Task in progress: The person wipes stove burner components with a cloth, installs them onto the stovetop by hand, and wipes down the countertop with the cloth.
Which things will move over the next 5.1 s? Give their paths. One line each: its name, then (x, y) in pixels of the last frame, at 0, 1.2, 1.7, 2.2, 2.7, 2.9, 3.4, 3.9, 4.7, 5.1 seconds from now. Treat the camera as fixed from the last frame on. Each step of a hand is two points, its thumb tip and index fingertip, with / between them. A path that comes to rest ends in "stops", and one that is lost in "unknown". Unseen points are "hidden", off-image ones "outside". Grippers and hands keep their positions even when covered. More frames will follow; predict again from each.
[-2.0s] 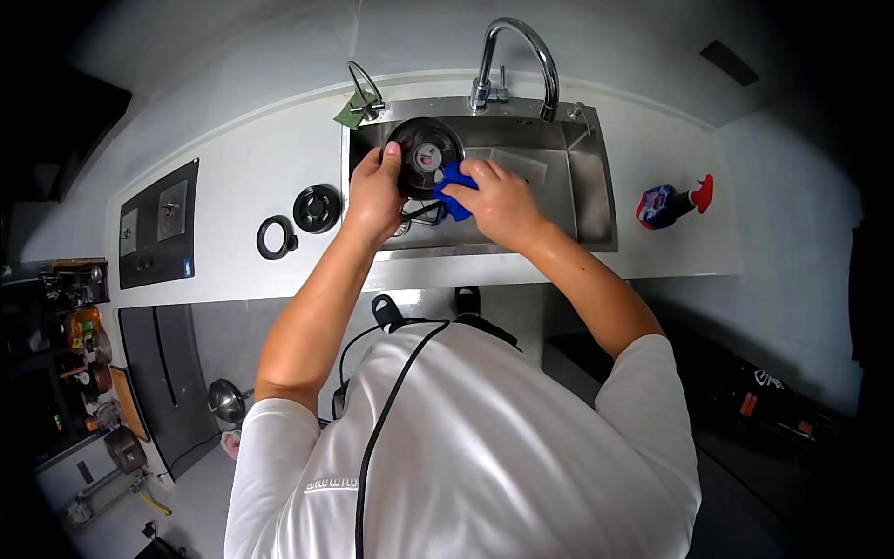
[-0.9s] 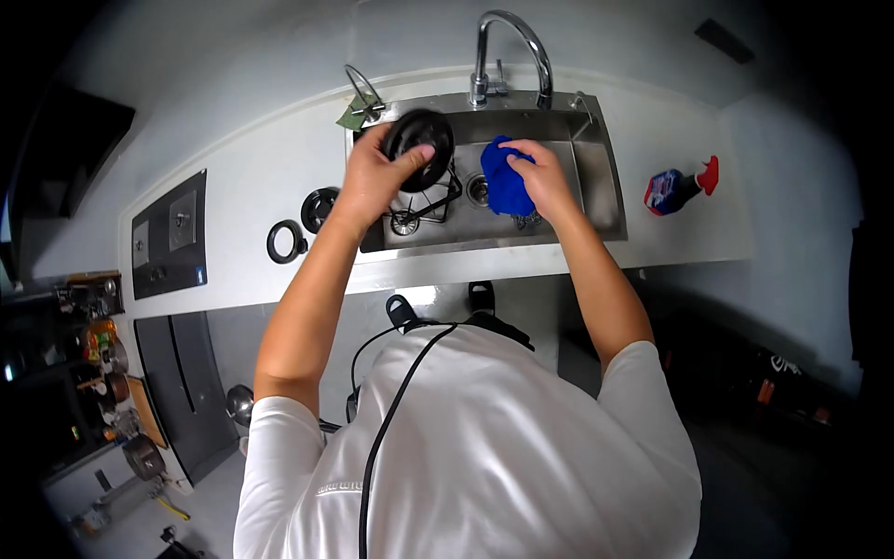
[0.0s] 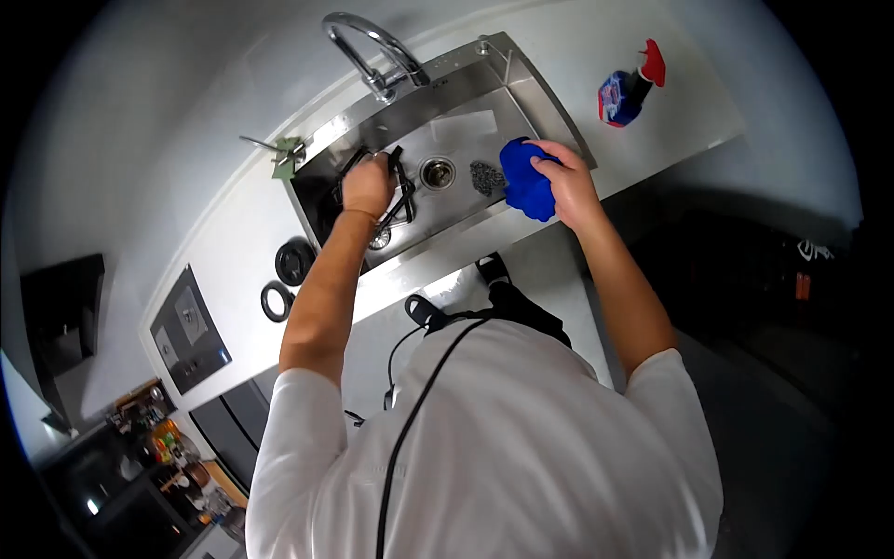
round metal burner base: (349, 176) (373, 200) (387, 203) (390, 214) (355, 188) (368, 182) (345, 200) (348, 199) (339, 232) (252, 329)
blue cloth: (528, 179) (383, 176) (413, 166) (370, 163) (381, 202) (365, 197) (440, 159) (379, 229) (388, 236) (270, 299)
left hand: (387, 169)/(378, 155) (354, 171)/(411, 159) (338, 193)/(383, 167) (335, 182)/(389, 158) (308, 179)/(356, 155) (332, 173)/(376, 170) (283, 189)/(337, 150) (299, 186)/(346, 155) (351, 242)/(288, 216) (228, 340)/(249, 337)
right hand: (533, 156)/(525, 140) (394, 194)/(388, 159) (411, 144)/(413, 137) (372, 163)/(373, 151) (384, 206)/(390, 191) (369, 193)/(368, 176) (426, 140)/(423, 132) (380, 248)/(369, 233) (341, 191)/(330, 201) (235, 285)/(240, 286)

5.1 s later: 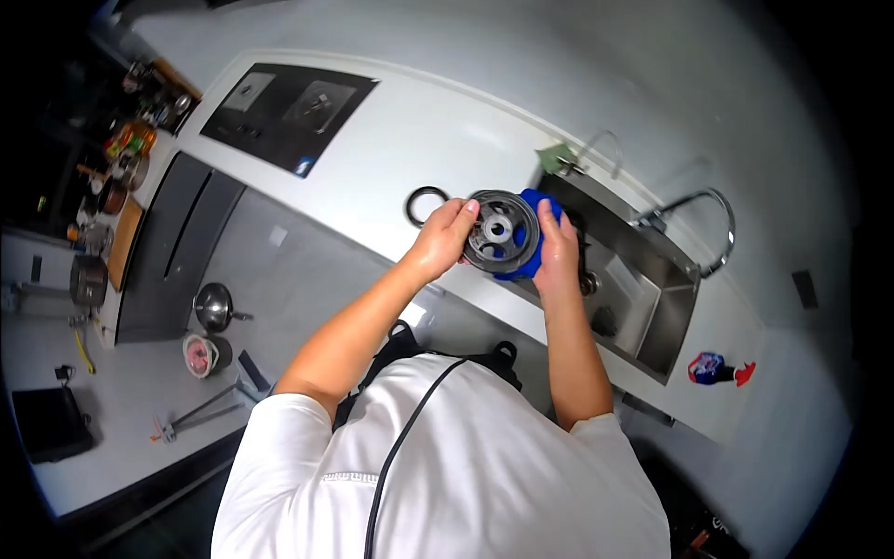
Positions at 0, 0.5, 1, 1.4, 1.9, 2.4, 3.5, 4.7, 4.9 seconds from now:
round metal burner base: (499, 231) (326, 189) (274, 142) (249, 114) (224, 99) (220, 96) (248, 89) stops
blue cloth: (535, 238) (340, 238) (293, 181) (275, 134) (281, 129) (335, 156) stops
left hand: (478, 205)/(481, 228) (293, 167)/(308, 188) (255, 125)/(260, 142) (240, 100)/(241, 114) (215, 97)/(224, 97) (213, 88)/(222, 90) (240, 87)/(245, 85) stops
right hand: (550, 200)/(531, 197) (355, 165)/(330, 174) (299, 127)/(284, 133) (268, 99)/(264, 109) (286, 94)/(286, 103) (268, 105)/(284, 104) (249, 93)/(254, 96) (252, 96)/(264, 94) (252, 95)/(263, 92)

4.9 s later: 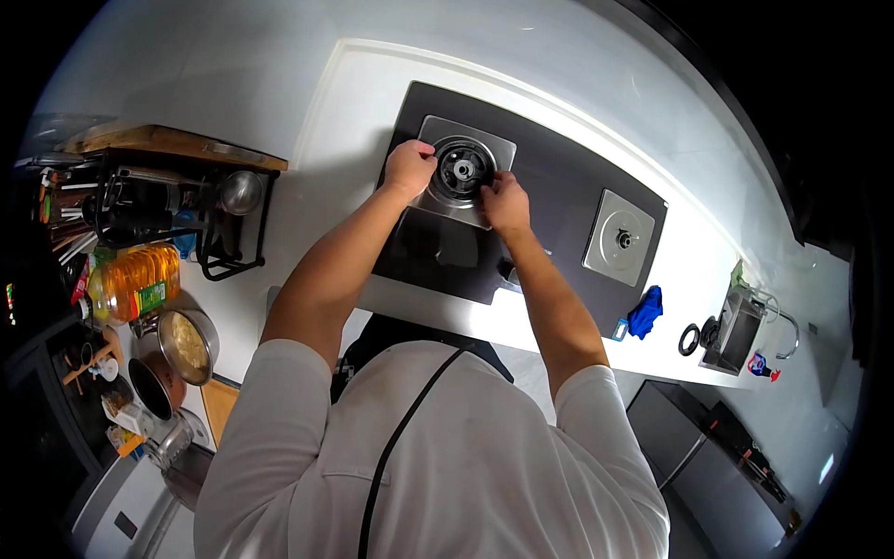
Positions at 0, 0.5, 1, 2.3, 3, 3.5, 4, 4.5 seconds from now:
left hand: (434, 157)/(428, 150) (436, 153)/(430, 146) (435, 158)/(430, 151) (435, 155)/(430, 153) (437, 155)/(430, 153) (438, 156)/(431, 156) (435, 164)/(431, 154) (420, 235)/(406, 178)
right hand: (483, 188)/(496, 177) (480, 193)/(497, 176) (481, 193)/(497, 173) (482, 190)/(494, 174) (470, 188)/(495, 152) (451, 201)/(486, 149) stops

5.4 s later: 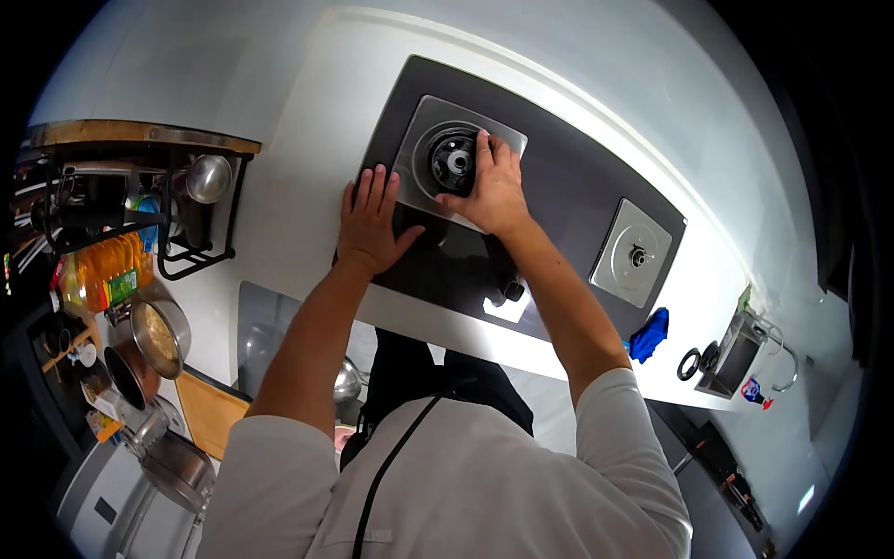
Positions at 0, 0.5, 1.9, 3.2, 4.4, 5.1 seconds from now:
round metal burner base: (457, 162) (459, 162) (459, 164) (491, 184) (459, 181) (457, 178)
right hand: (445, 198)/(487, 132) (448, 198)/(484, 130) (451, 199)/(487, 132) (471, 217)/(518, 144) (465, 213)/(451, 140) (479, 203)/(451, 140)

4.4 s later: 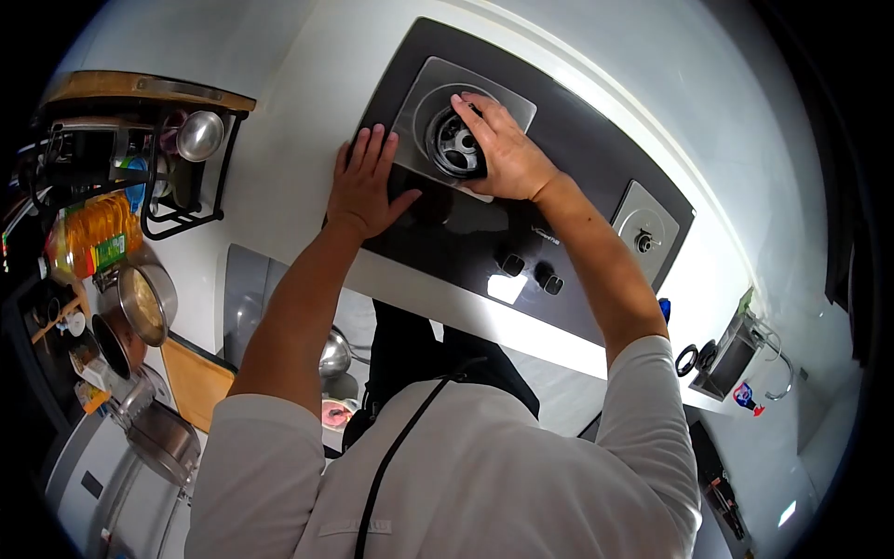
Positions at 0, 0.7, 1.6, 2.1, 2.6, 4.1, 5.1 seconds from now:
right hand: (466, 178)/(455, 98) (481, 169)/(455, 99) (452, 174)/(501, 97) (446, 173)/(479, 94) (452, 170)/(471, 86) (465, 167)/(469, 82) (473, 158)/(459, 86)

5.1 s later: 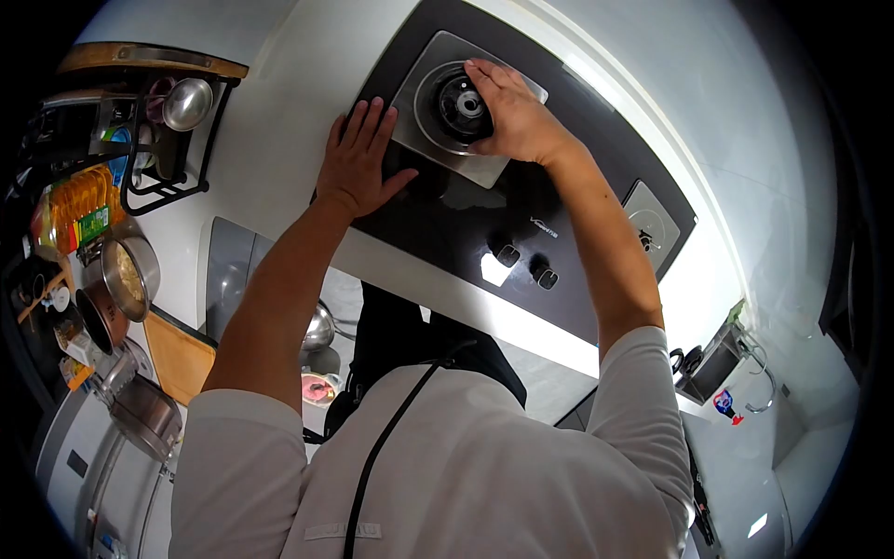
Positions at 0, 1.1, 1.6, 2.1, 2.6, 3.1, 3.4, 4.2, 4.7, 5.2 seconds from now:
right hand: (477, 141)/(470, 64) (474, 138)/(464, 63) (476, 140)/(468, 65) (477, 143)/(467, 66) (475, 144)/(472, 65) (494, 172)/(531, 93) (548, 314)/(608, 285) (648, 369)/(646, 368) (659, 367)/(666, 364) (682, 377)/(684, 375)

